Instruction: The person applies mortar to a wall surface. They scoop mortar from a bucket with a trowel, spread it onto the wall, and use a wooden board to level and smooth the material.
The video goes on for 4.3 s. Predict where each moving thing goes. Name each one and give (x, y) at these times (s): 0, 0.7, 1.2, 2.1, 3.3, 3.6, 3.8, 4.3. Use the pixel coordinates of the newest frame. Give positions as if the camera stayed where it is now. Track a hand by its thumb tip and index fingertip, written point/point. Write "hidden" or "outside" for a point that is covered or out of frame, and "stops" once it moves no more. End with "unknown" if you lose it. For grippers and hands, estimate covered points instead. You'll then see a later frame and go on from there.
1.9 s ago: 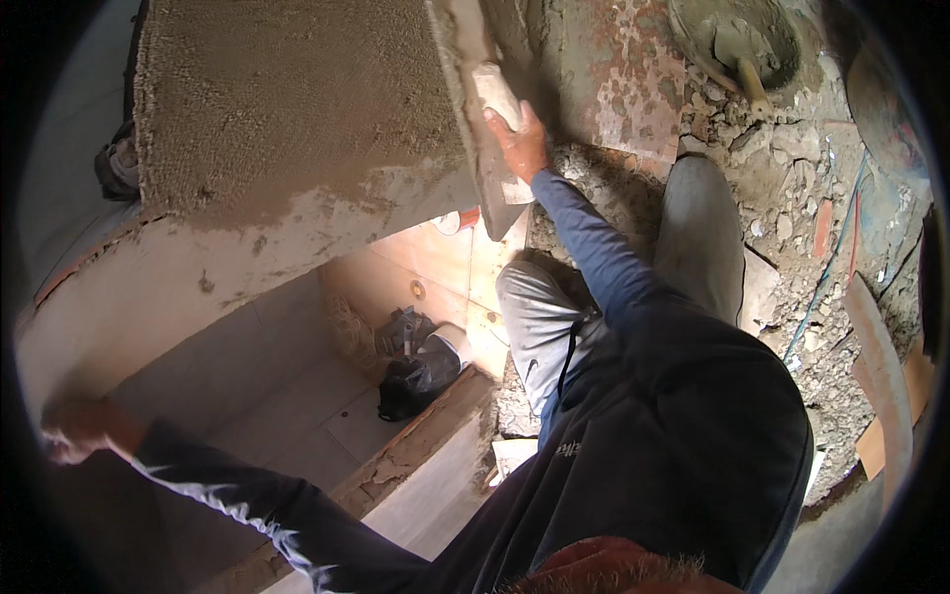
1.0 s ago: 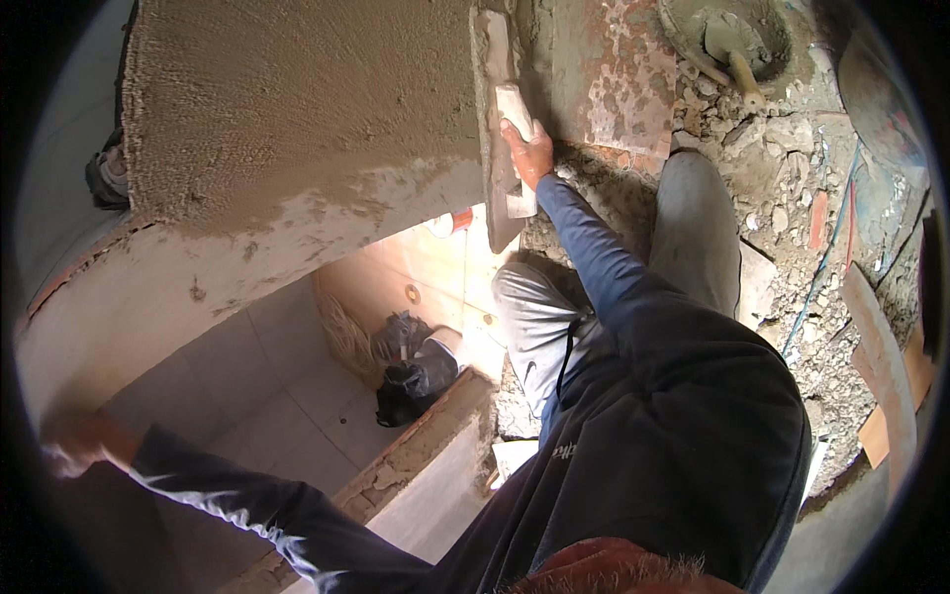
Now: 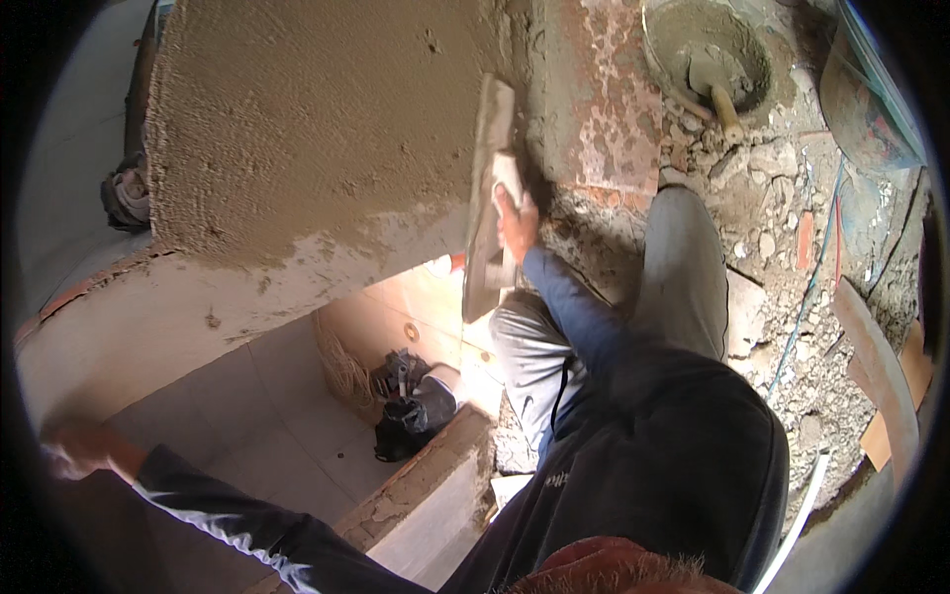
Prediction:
wooden plastering float: (491, 196) (418, 22) (478, 144) (491, 51) (320, 118) (480, 119) (512, 143) (590, 116)
right hand: (497, 188)/(502, 193) outside (486, 117)/(502, 124) (506, 12)/(511, 28) (349, 141)/(379, 122) (482, 102)/(492, 111) (524, 116)/(530, 132) (568, 113)/(592, 110)

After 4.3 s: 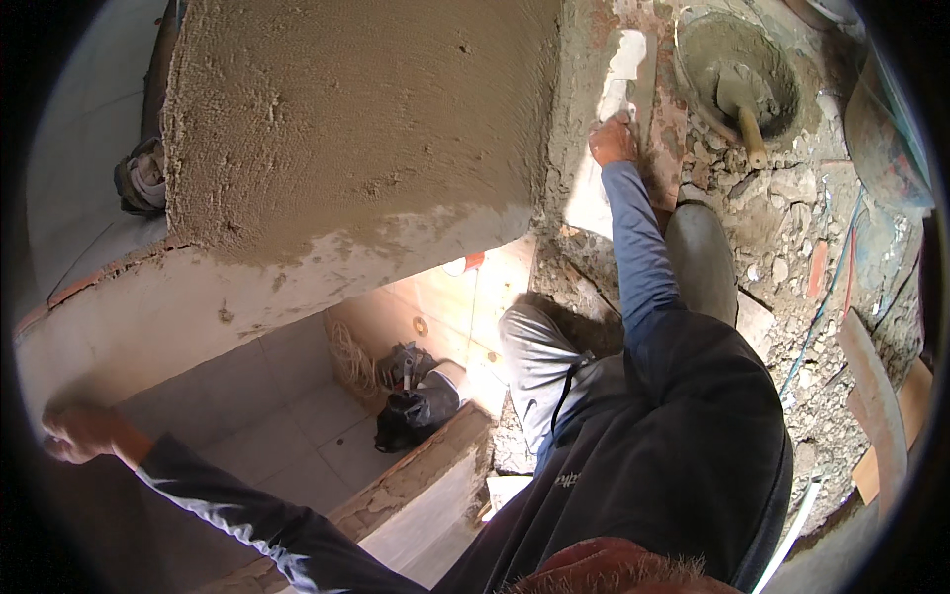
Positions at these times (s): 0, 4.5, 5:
right hand: (593, 122)/(617, 120) (531, 70)/(536, 59) (453, 42)/(462, 40)

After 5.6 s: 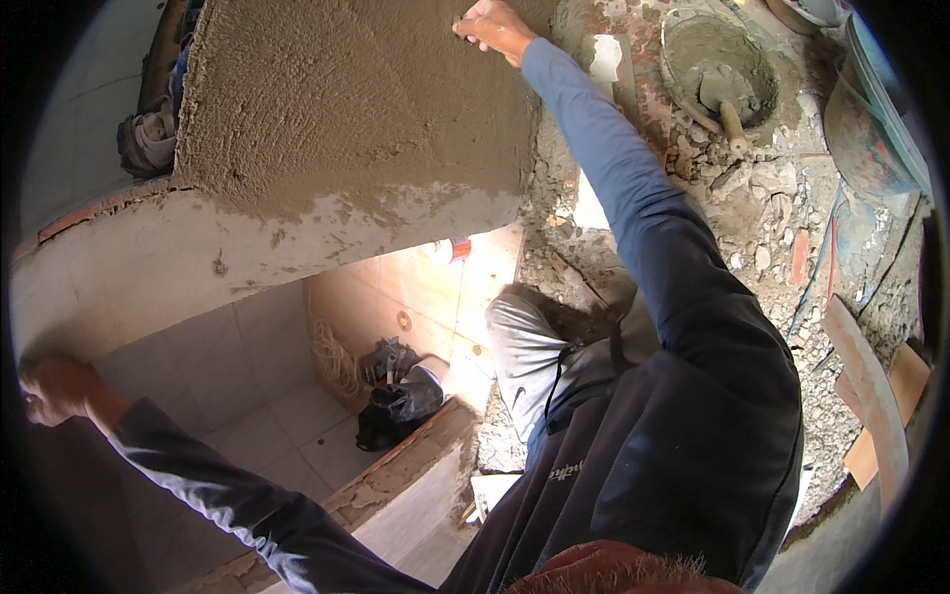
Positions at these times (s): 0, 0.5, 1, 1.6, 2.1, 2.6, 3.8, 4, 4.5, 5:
wooden plastering float: (607, 104) (607, 104) (579, 119) (277, 105) (495, 72) (512, 168) (502, 149) (459, 137) outside outside
right hand: (451, 35)/(460, 31) (574, 43)/(591, 33) (578, 111)/(606, 110) (311, 126)/(346, 99) (495, 46)/(510, 56) (522, 155)/(537, 163) (506, 139)/(507, 150) (461, 142)/(469, 145) outside outside

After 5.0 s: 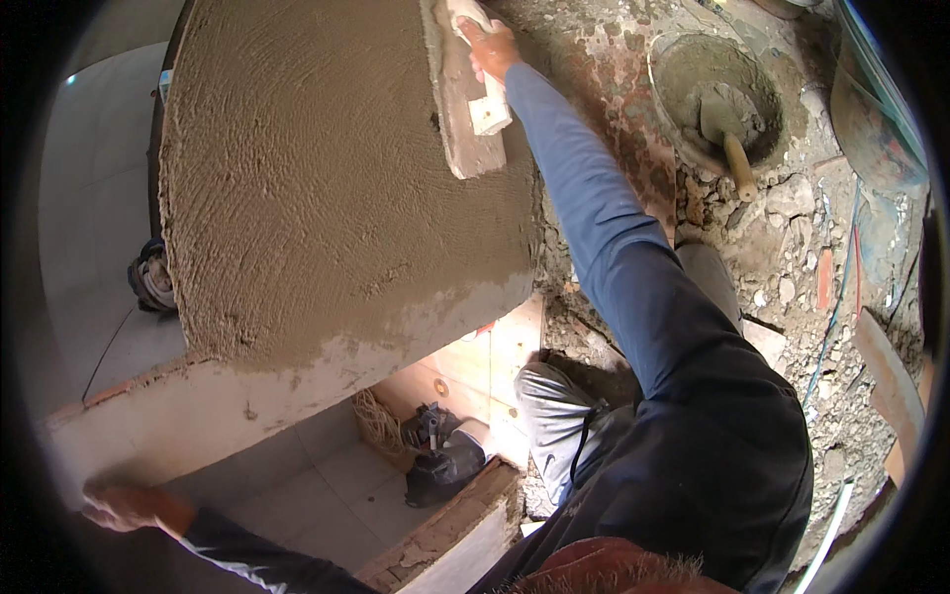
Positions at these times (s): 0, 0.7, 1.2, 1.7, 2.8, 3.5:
wooden plastering float: (465, 67) (510, 150) (487, 228) (478, 139) (458, 163) (462, 209)
right hand: (456, 25)/(480, 27) (520, 119)/(536, 130) (492, 225)/(499, 228) (480, 110)/(503, 110) (460, 144)/(478, 136) (471, 173)/(495, 164)

